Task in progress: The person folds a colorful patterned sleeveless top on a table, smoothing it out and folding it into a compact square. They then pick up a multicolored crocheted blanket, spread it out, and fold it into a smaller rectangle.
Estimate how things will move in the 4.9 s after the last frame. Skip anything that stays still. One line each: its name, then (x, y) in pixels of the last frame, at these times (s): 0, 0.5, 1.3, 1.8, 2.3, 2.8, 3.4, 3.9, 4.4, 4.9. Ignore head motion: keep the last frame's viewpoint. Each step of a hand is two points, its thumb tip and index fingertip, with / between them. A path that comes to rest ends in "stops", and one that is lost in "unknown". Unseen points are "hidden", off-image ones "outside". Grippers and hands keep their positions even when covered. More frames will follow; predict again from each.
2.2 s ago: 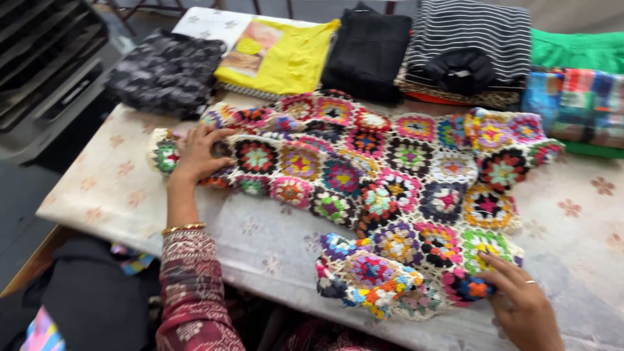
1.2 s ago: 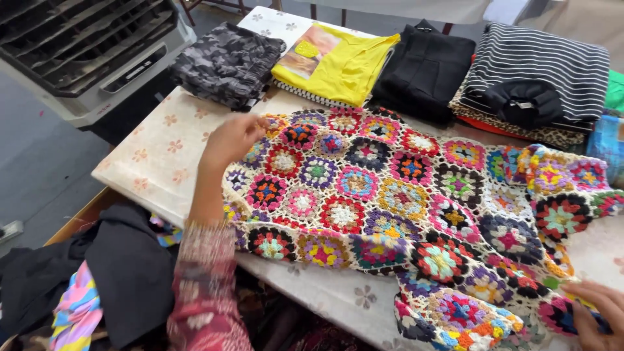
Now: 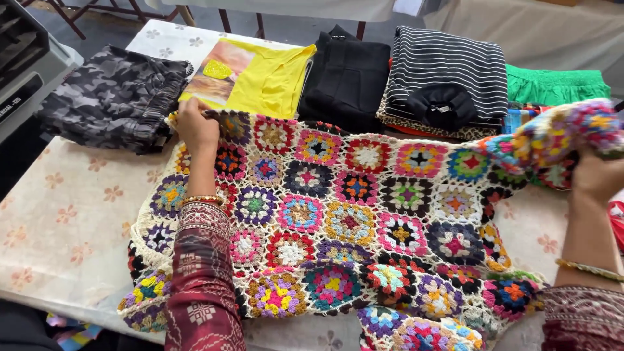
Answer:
left hand: (205, 119)/(206, 113) (238, 222)/(245, 182) (134, 328)/(134, 300) (116, 322)/(131, 301) (138, 194)/(133, 188) (132, 232)/(128, 206) (104, 205)/(105, 202) (219, 195)/(205, 166) (422, 223)/(428, 204) (433, 309)/(472, 253)
right hand: (574, 139)/(599, 134) (511, 285)/(502, 252) (518, 329)/(515, 311) unknown

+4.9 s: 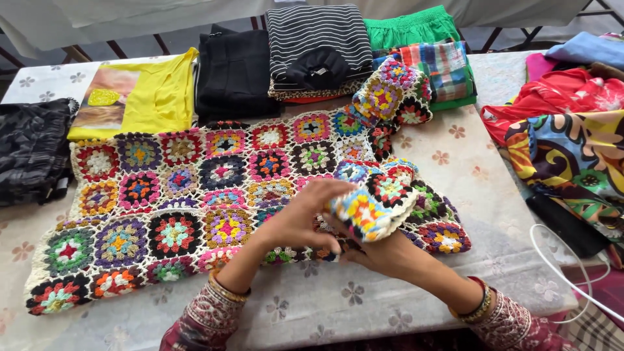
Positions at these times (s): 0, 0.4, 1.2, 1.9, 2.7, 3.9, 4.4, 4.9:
multicolored crocheted granny-square garment: (263, 200) (260, 199) (266, 198) (258, 200) (262, 200) (272, 184) (275, 182) (269, 184)
left hand: (338, 241)/(350, 182) (274, 159)/(269, 150) (239, 178)/(229, 155) (179, 207)/(185, 200) (155, 214)/(159, 196) (57, 269)/(5, 268) (70, 251)/(51, 255) (96, 227)/(82, 209)
right hand: (339, 262)/(325, 222) (383, 183)/(383, 152) (395, 187)/(388, 155) (423, 213)/(414, 209) (348, 224)/(339, 206) unknown

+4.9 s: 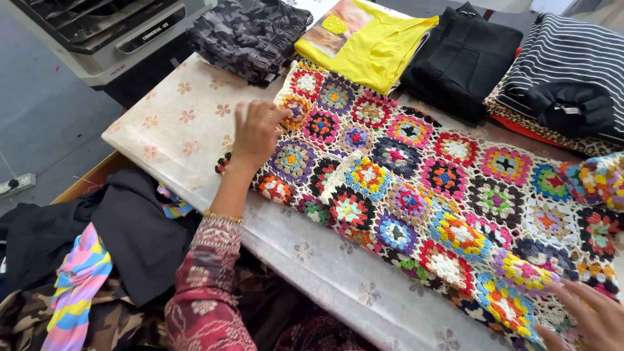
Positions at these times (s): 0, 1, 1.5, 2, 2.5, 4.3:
multicolored crocheted granny-square garment: (409, 183) (410, 194) (406, 199) (409, 200) (416, 199) (425, 203)
left hand: (277, 127)/(282, 108) (326, 130)/(326, 107) (320, 100)/(316, 83) (317, 99)/(296, 82) (304, 85)/(295, 77) (254, 131)/(250, 110)
right hand: (517, 321)/(526, 277) (432, 241)/(441, 206) (579, 214)/(609, 196) outside outside (540, 331)/(539, 306)

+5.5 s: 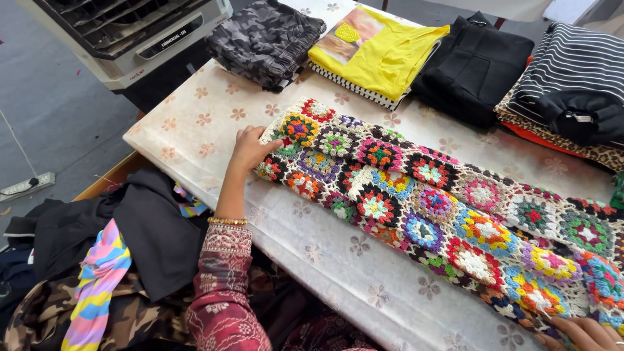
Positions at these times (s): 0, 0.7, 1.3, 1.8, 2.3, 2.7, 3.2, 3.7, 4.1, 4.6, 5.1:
multicolored crocheted granny-square garment: (439, 202) (445, 203) (441, 202) (439, 201) (439, 201) (446, 213) (449, 217) (434, 206) (437, 209) stops
left hand: (281, 143)/(272, 131) (277, 137)/(275, 130) (263, 134)/(257, 103) (298, 137)/(304, 115) (297, 144)/(308, 123) (288, 116)/(295, 108) (281, 114)/(290, 103) (276, 111)/(282, 102) (319, 107)/(301, 102) (340, 107)/(326, 86) (352, 132)/(343, 106)
right hand: (539, 338)/(553, 321) (539, 338)/(553, 325) (547, 341)/(559, 328) (559, 309)/(568, 293) (593, 271)/(594, 238) (612, 263)/(617, 247) (589, 291)/(587, 274) (562, 291)/(569, 267) (562, 293)/(573, 273) (568, 294)/(578, 273) outside

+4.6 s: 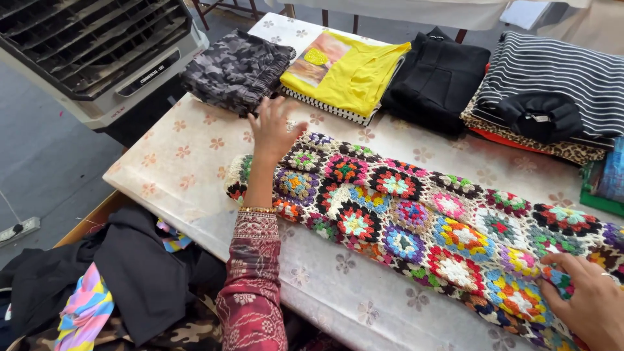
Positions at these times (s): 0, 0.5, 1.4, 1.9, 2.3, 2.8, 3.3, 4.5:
left hand: (305, 123)/(290, 104) (320, 146)/(310, 121) (593, 324)/outside (448, 200)/(447, 165) (399, 177)/(415, 139) (364, 154)/(378, 126) (358, 156)/(372, 134) (372, 152)/(378, 137)
right hand: (541, 282)/(548, 261) outside outside (593, 247)/(604, 207) (597, 233)/(600, 218) (595, 218)/(612, 197) (555, 244)/(532, 220) (619, 247)/(603, 228)

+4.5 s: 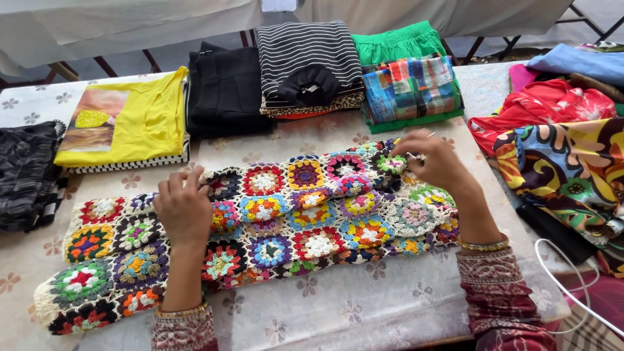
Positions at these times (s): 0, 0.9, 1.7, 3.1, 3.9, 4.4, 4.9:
left hand: (208, 190)/(204, 173) (211, 225)/(215, 187) (254, 198)/(238, 171) (217, 238)/(219, 224) (252, 206)/(237, 179) (251, 208)/(237, 179) (221, 235)/(241, 197)
right hand: (407, 162)/(392, 155) (356, 190)/(339, 175) (349, 186)/(343, 175) (345, 198)/(323, 179) stops

